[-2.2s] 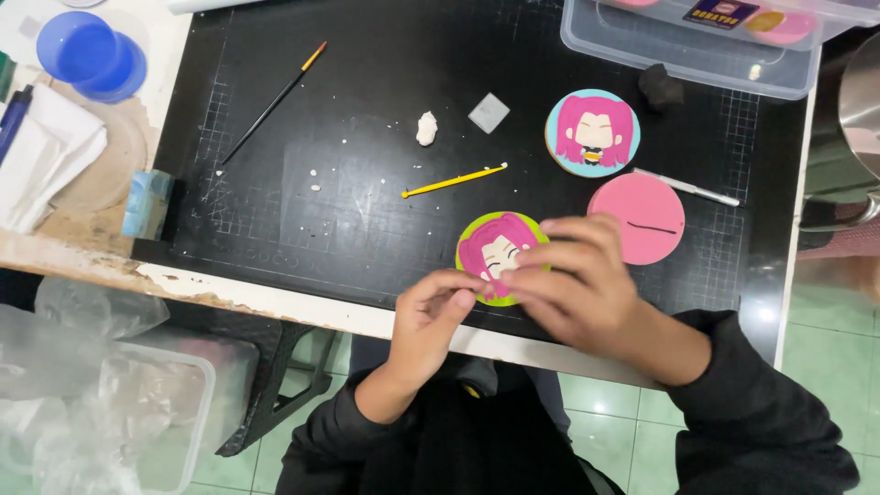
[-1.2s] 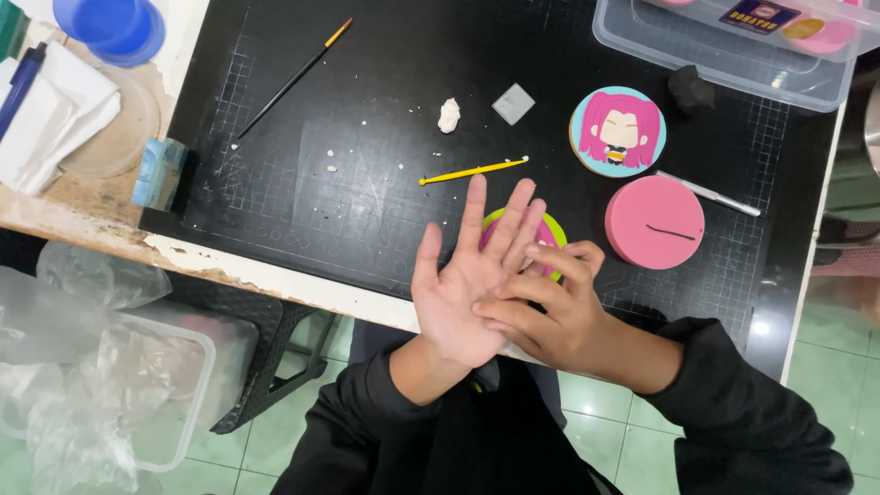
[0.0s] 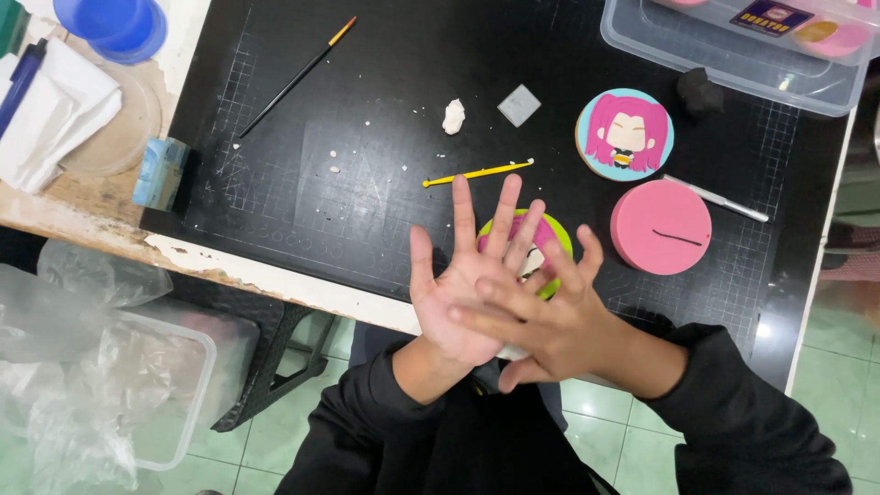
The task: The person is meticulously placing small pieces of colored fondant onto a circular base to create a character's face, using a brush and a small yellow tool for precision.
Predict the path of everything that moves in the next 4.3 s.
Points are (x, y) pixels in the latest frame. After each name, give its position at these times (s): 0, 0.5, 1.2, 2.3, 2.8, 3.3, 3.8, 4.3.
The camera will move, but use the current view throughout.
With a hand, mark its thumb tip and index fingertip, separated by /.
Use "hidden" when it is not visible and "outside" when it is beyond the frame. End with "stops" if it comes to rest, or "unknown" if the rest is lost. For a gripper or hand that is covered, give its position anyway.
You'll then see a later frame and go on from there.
left hand: (414, 226)/(461, 178) (416, 225)/(463, 179) (418, 226)/(466, 177) (414, 229)/(462, 180) (412, 232)/(459, 183) (421, 232)/(471, 182) (441, 234)/(492, 188) (425, 230)/(476, 182)
right hand: (507, 396)/(456, 314) (506, 368)/(472, 282) (506, 401)/(460, 315) (519, 374)/(479, 290) (513, 390)/(476, 304) (521, 384)/(483, 293) (515, 372)/(479, 283) (510, 396)/(474, 307)

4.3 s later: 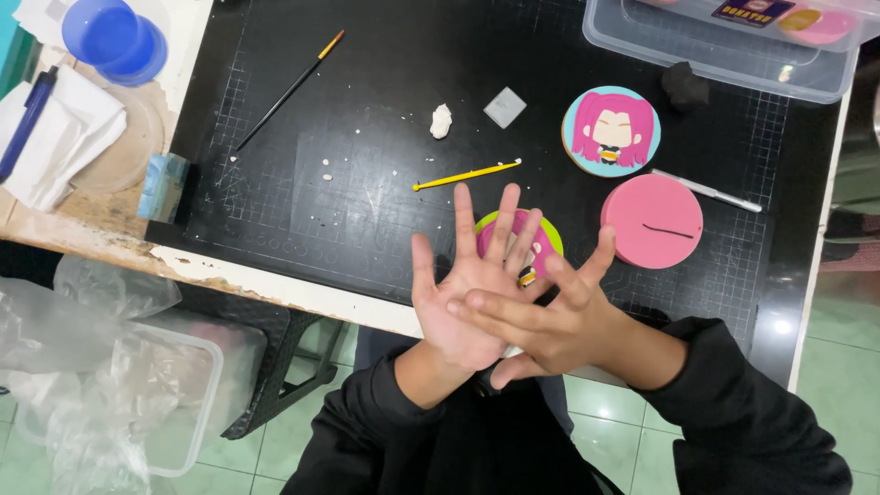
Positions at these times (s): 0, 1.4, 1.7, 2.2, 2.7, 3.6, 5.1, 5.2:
left hand: (416, 234)/(464, 184) (418, 232)/(466, 184) (420, 234)/(464, 186) (407, 261)/(431, 198) (402, 262)/(438, 199) (497, 306)/(471, 231) (455, 302)/(440, 258) (455, 304)/(439, 260)
right hand: (502, 393)/(464, 307) (502, 392)/(460, 303) (521, 351)/(481, 261) (506, 349)/(472, 301) (524, 356)/(480, 291) (587, 295)/(538, 254) (523, 338)/(513, 272) (524, 338)/(514, 272)

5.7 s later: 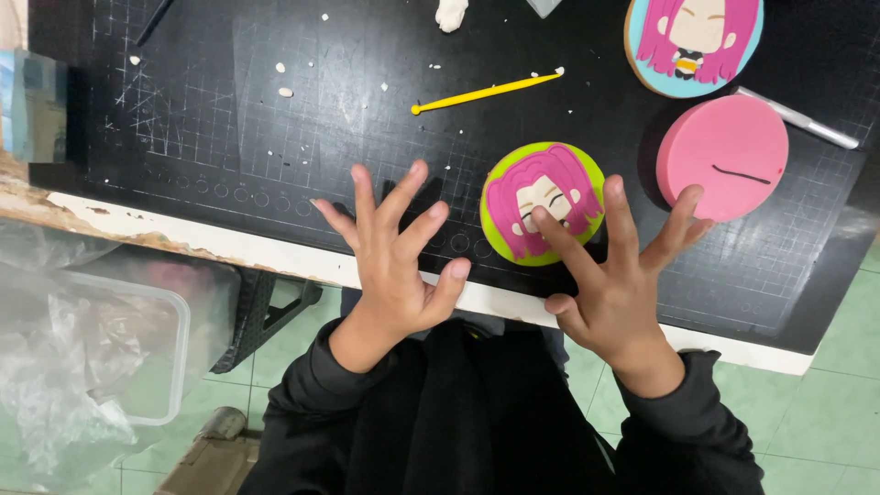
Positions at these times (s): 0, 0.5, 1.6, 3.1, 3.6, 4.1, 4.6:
left hand: (462, 260)/(443, 203) (457, 258)/(441, 201) (454, 262)/(437, 208) (447, 265)/(426, 209) (446, 262)/(427, 209) (447, 263)/(432, 207) (442, 274)/(427, 218)
right hand: (545, 306)/(536, 214) (566, 303)/(539, 216) (558, 303)/(538, 212) (533, 315)/(537, 209) (522, 316)/(539, 206) (616, 277)/(624, 213) (576, 263)/(571, 209)

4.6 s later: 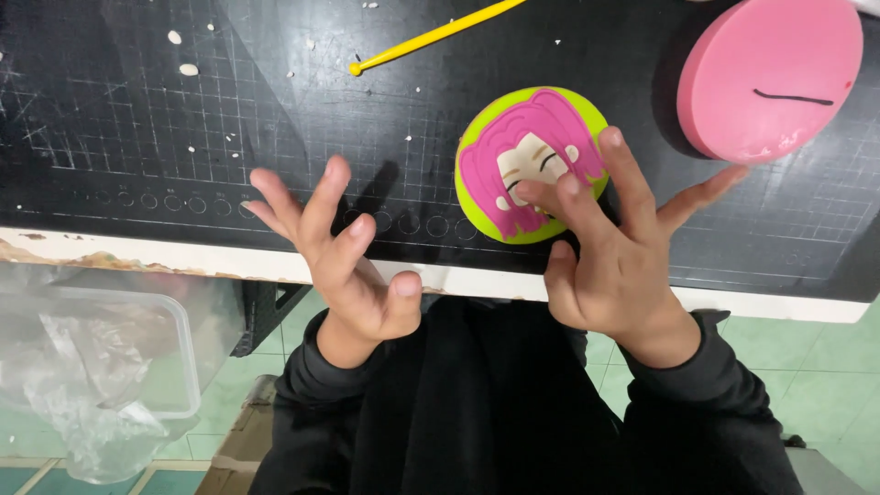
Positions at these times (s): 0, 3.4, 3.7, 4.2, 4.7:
left hand: (406, 279)/(373, 218) outside outside outside outside
right hand: (573, 237)/(559, 178) outside outside outside outside

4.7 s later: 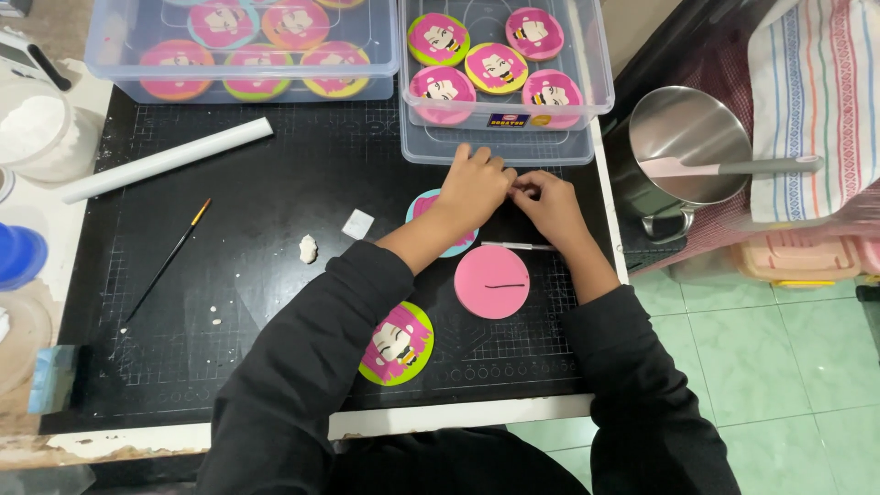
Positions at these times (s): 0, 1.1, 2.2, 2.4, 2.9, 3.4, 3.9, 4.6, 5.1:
left hand: (501, 182)/(502, 179) (357, 328)/(392, 309) (289, 374)/(318, 343) (286, 372)/(316, 337) (287, 370)/(320, 333) (288, 370)/(319, 330) (285, 373)/(314, 332) (287, 369)/(318, 329) (262, 383)/(283, 340)
right hand: (512, 192)/(513, 187) (485, 312)/(489, 327) outside/(354, 446) outside/(356, 440) outside/(351, 434) (389, 479)/(356, 408) outside/(352, 436) (390, 465)/(362, 402) (406, 426)/(373, 386)

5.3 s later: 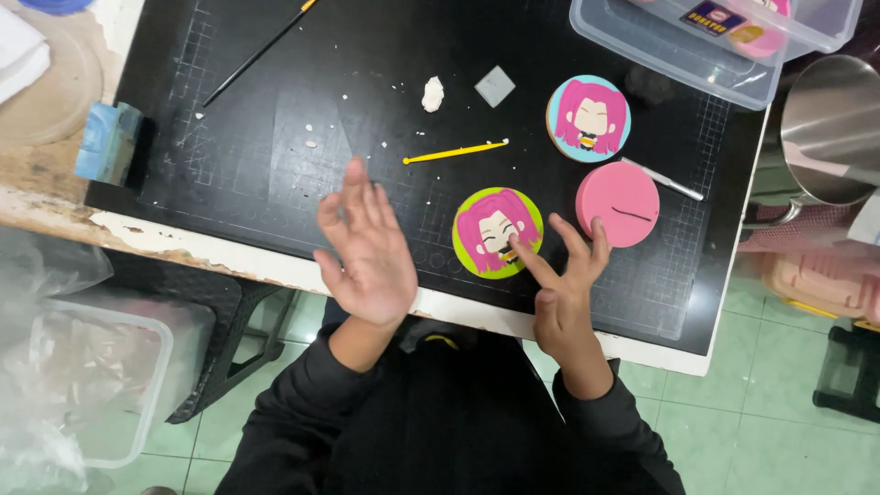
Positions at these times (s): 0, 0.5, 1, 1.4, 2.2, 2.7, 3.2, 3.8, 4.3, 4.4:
left hand: (308, 255)/(330, 197) (354, 273)/(398, 233) (364, 272)/(402, 236) (361, 275)/(400, 237) (355, 281)/(392, 243) (353, 281)/(389, 245) (365, 283)/(400, 247) (494, 277)/(487, 246) (483, 274)/(475, 247) (479, 273)/(476, 246)
right hand: (546, 296)/(513, 237) (523, 299)/(495, 236) (506, 297)/(496, 236) (502, 301)/(495, 240) (508, 318)/(520, 241) (507, 327)/(535, 240) (501, 329)/(526, 238) (535, 322)/(526, 250) (510, 340)/(516, 247) (509, 341)/(507, 249)

